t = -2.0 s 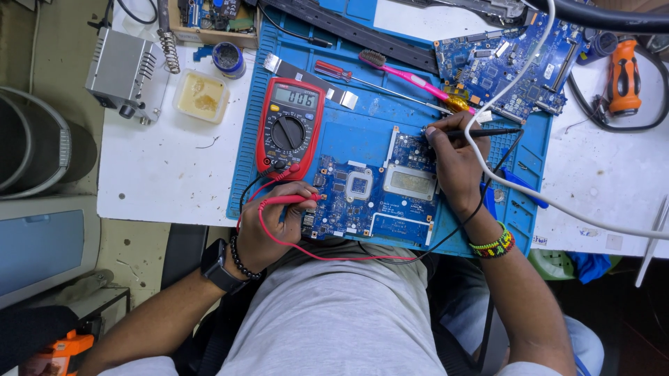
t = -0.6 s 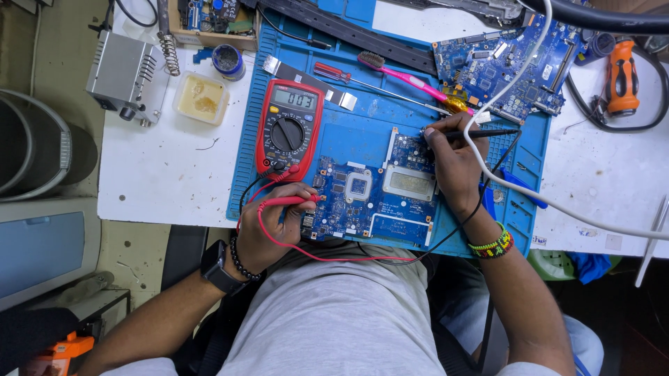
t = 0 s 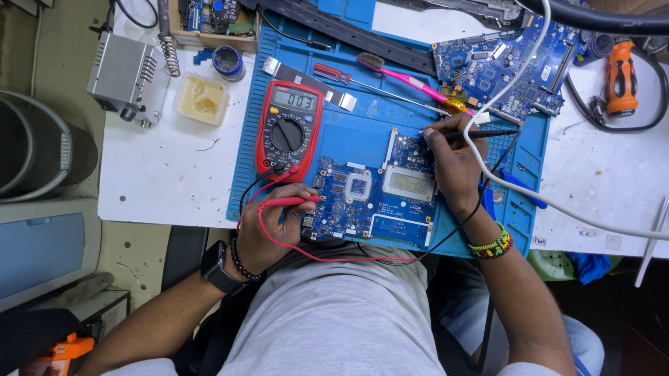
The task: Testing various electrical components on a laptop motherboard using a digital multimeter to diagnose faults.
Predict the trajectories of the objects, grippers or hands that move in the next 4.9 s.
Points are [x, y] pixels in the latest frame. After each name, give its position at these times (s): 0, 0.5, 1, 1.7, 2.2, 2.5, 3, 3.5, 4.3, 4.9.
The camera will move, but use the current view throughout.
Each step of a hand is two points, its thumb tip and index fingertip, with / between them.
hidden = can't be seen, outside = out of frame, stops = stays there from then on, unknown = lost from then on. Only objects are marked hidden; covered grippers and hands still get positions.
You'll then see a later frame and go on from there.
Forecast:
right hand: [429, 129]/[428, 128] [429, 128]/[428, 127] [429, 129]/[428, 127] [427, 130]/[427, 128] [427, 131]/[426, 129] [427, 130]/[427, 128] [427, 131]/[427, 129] [426, 131]/[427, 129] [454, 131]/[450, 134] [447, 136]/[448, 137]

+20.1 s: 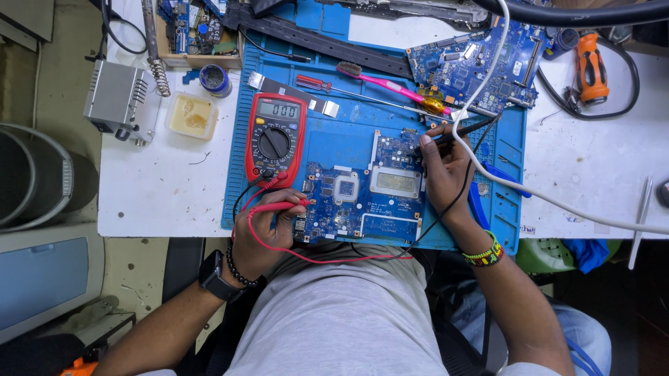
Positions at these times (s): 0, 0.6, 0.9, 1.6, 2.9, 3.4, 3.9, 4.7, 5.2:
black multimeter probe: [460, 133] [465, 135] [464, 133] [464, 132] [464, 133] [464, 134] [473, 134] [480, 175] [472, 175]
right hand: [428, 135]/[426, 136] [437, 135]/[436, 134] [434, 138]/[433, 136] [433, 136]/[433, 136] [435, 136]/[433, 136] [433, 136]/[433, 135] [445, 129]/[443, 129] [471, 170]/[451, 165] [457, 166]/[440, 166]

